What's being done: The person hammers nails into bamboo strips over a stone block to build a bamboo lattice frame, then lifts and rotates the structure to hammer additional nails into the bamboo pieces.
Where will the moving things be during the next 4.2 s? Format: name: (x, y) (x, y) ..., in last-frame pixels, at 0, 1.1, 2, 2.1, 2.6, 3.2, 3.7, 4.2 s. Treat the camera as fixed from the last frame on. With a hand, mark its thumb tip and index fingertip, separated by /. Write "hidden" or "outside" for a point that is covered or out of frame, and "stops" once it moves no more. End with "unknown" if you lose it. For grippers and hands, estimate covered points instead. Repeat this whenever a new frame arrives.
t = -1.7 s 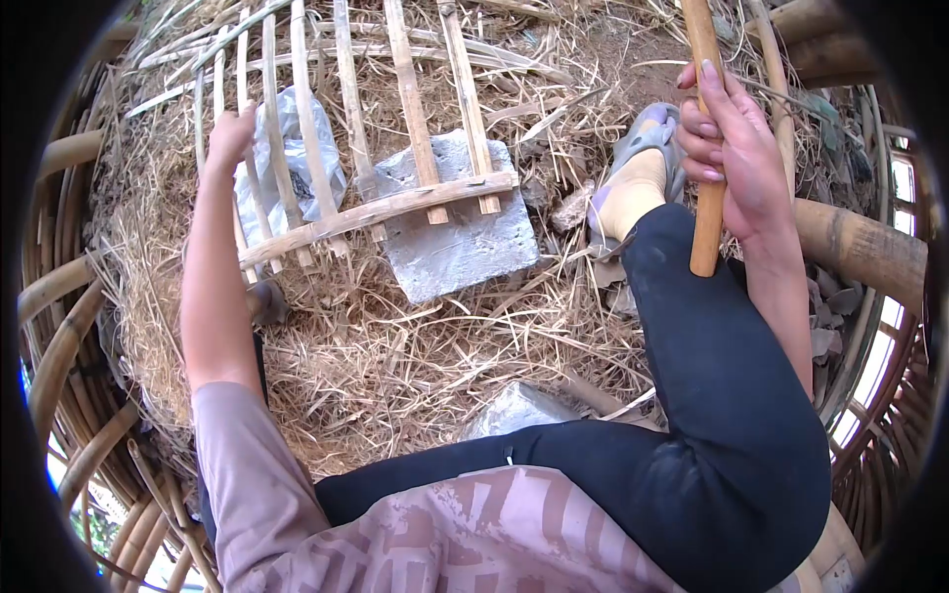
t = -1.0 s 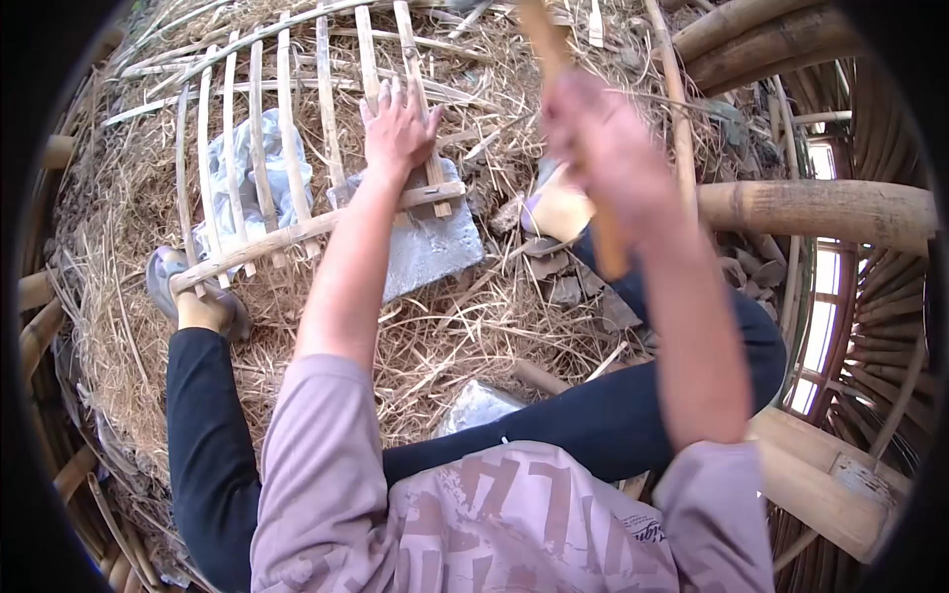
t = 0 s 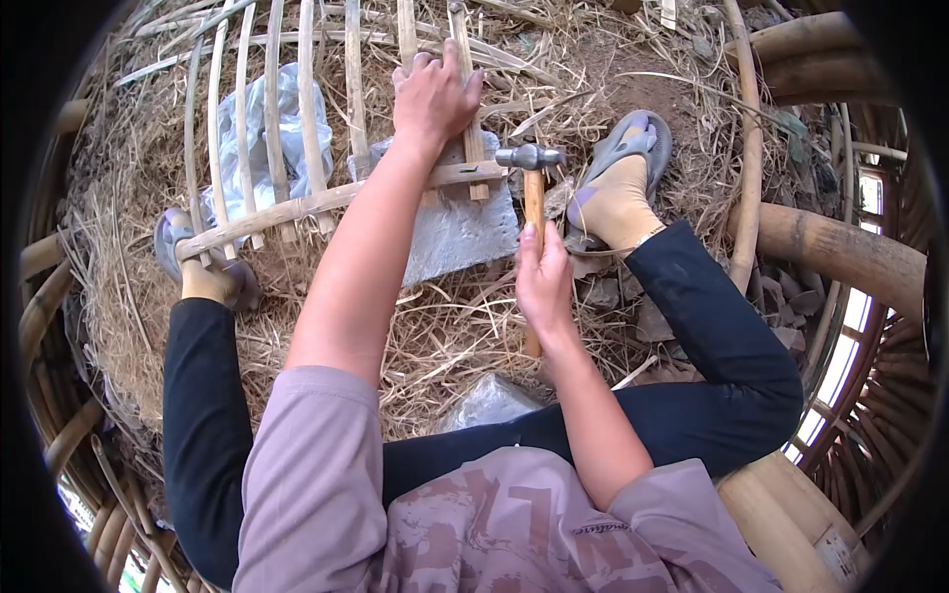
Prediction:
hammer with wooden handle: (534, 234) (531, 226) (534, 211) (533, 213) (543, 222) (538, 222) (555, 210) (522, 215)
bamboo lattice frame: (319, 104) (324, 114) (324, 123) (323, 128) (321, 139) stops
left hand: (480, 75)/(445, 42) (480, 76)/(450, 74) stops
right hand: (527, 226)/(521, 242) (534, 230)/(535, 219) (529, 222)/(538, 206) (526, 222)/(539, 213) (530, 227)/(541, 219) (530, 229)/(541, 228) (536, 220)/(541, 223) (508, 232)/(517, 233)

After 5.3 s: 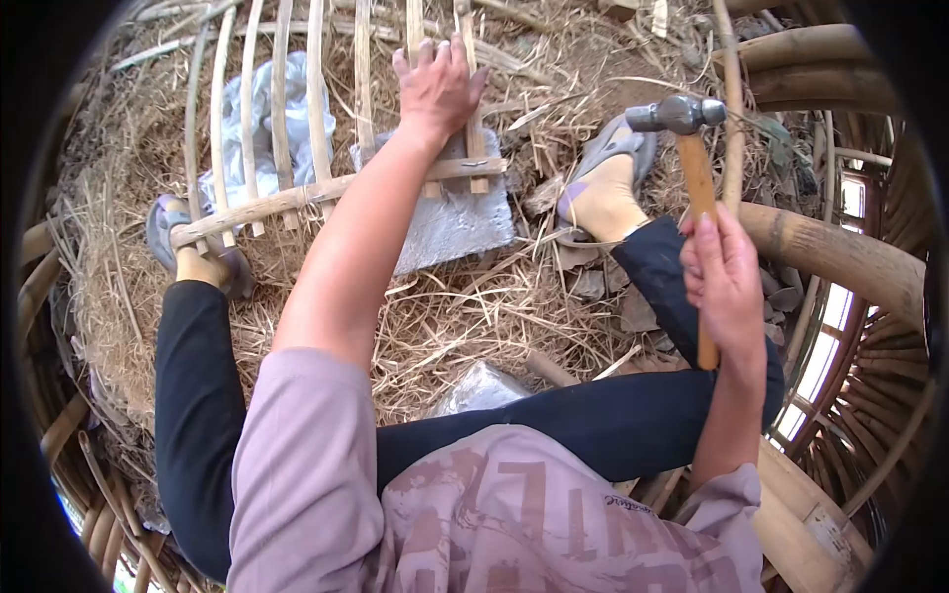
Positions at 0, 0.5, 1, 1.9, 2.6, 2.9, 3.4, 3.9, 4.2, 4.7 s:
hammer with wooden handle: (703, 215) (851, 343) hidden (812, 30) (576, 24) (592, 8) (595, 9) (586, 16) (595, 31) (602, 22)
bamboo lattice frame: (326, 101) (334, 72) (341, 67) (318, 16) outside outside outside (215, 3) outside (240, 4)
left hand: (484, 67)/(454, 59) (457, 191)/(443, 138) (451, 177)/(452, 162) (458, 97)/(434, 71) unknown
right hand: (698, 214)/(682, 233) (911, 249)/(883, 290) unknown

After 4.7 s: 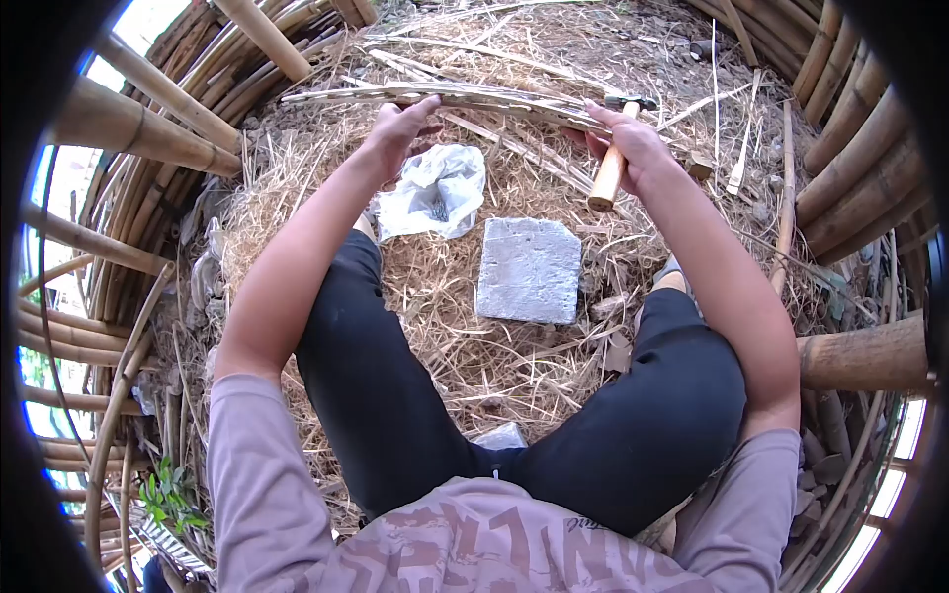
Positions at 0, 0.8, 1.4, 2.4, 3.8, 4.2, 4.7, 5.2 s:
hammer with wooden handle: (618, 148) (627, 163) (629, 161) (538, 119) (544, 124) (546, 127) (547, 140) (548, 141)
bamboo lattice frame: (463, 99) (466, 105) (467, 107) (443, 87) (425, 74) (425, 79) (428, 85) (435, 99)
left hand: (435, 98)/(432, 106) (449, 102)/(458, 113) (446, 109)/(450, 114) (459, 120)/(456, 118) (466, 114)/(455, 110) (464, 116)/(458, 114) (466, 130)/(463, 135) (456, 112)/(461, 129)
right hand: (586, 103)/(587, 117) (591, 119)/(598, 134) (593, 119)/(598, 135) (495, 131)/(524, 107) (499, 138)/(527, 112) (498, 138)/(526, 116) (500, 153)/(525, 126) (502, 158)/(533, 137)

